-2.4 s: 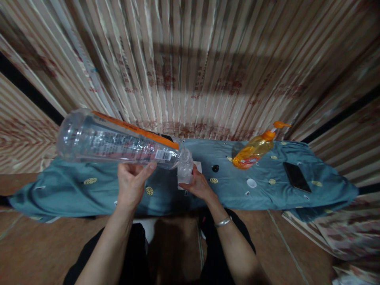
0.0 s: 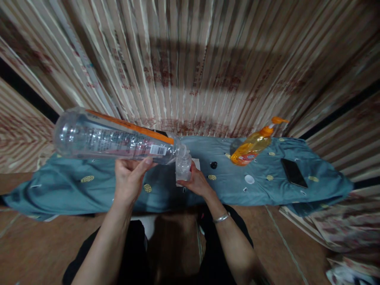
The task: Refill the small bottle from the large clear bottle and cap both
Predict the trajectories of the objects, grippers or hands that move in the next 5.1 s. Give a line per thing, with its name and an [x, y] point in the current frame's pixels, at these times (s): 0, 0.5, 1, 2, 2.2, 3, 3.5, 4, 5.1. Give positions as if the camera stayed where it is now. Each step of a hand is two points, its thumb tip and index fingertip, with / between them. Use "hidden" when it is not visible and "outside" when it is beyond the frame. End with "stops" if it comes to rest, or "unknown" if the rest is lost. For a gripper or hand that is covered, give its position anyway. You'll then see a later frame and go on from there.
large clear bottle with orange label: [115, 139] [116, 139] [119, 140] [119, 137] [119, 136] [120, 135] [122, 134] stops
left hand: [155, 156]/[145, 158] [156, 157]/[145, 156] [156, 157]/[147, 155] [156, 156]/[146, 154] [156, 155]/[147, 152] [156, 155]/[144, 151] [157, 153]/[144, 148] [157, 154]/[146, 151] [159, 154]/[150, 151]

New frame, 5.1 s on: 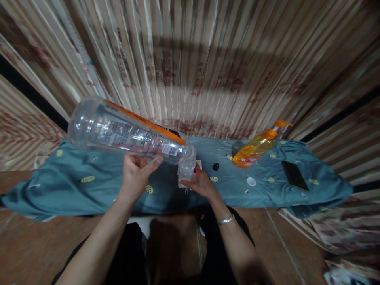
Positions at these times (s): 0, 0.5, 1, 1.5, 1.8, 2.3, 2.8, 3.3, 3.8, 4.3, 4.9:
large clear bottle with orange label: [128, 133] [127, 132] [127, 132] [127, 132] [128, 132] [128, 130] [129, 130] [130, 129] [131, 127] [131, 126] [128, 122]
left hand: [164, 156]/[154, 153] [164, 156]/[155, 154] [166, 156]/[154, 151] [166, 156]/[154, 153] [167, 156]/[156, 152] [170, 157]/[158, 152] [171, 156]/[160, 151] [173, 156]/[160, 152] [172, 155]/[160, 150] [172, 155]/[161, 151] [172, 154]/[157, 146]

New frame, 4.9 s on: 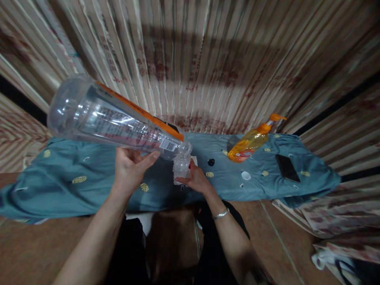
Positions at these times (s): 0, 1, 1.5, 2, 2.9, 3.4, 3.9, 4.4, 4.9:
large clear bottle with orange label: [115, 120] [116, 115] [115, 112] [114, 111] [113, 111] [111, 111] [110, 108] [115, 103] [116, 101]
left hand: [164, 152]/[148, 143] [167, 150]/[149, 142] [167, 150]/[145, 138] [166, 150]/[143, 139] [166, 150]/[148, 140] [166, 151]/[150, 142] [169, 150]/[151, 139] [172, 148]/[150, 136] [176, 147]/[153, 135]

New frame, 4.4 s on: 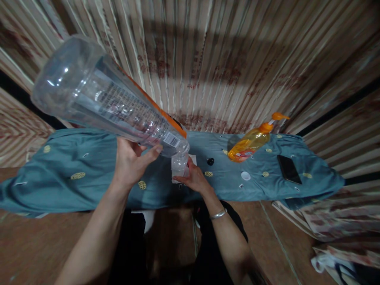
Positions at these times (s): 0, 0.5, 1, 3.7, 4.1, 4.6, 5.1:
large clear bottle with orange label: [108, 98] [109, 96] [111, 94] [121, 105] [123, 149] [138, 151] [140, 152]
left hand: [168, 146]/[146, 133] [171, 145]/[148, 132] [173, 146]/[152, 137] [166, 143]/[143, 125] [138, 151]/[136, 152] [131, 159]/[151, 150] [132, 161]/[153, 152]

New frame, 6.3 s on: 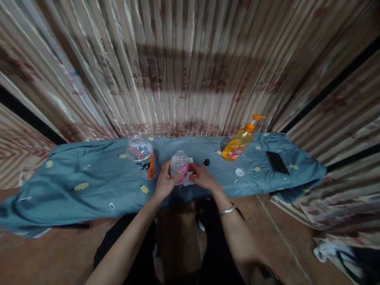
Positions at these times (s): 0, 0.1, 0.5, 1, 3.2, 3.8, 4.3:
small clear bottle with pink label: [180, 166] [179, 166] [178, 166] [177, 165] [172, 166] [167, 160] [180, 163]
white paper tissue: [189, 176] [189, 176] [189, 176] [178, 173] [180, 172] [176, 172] [173, 172]
left hand: [183, 174]/[175, 161] [184, 173]/[176, 160] [181, 172]/[174, 159] [180, 171]/[173, 158] [175, 170]/[169, 159] [171, 165]/[164, 153] [183, 168]/[176, 156]
right hand: [190, 175]/[184, 166] [197, 170]/[192, 161] [200, 168]/[200, 160] [190, 163]/[195, 166] [189, 174]/[192, 165] [189, 179]/[186, 166] [207, 164]/[203, 161]

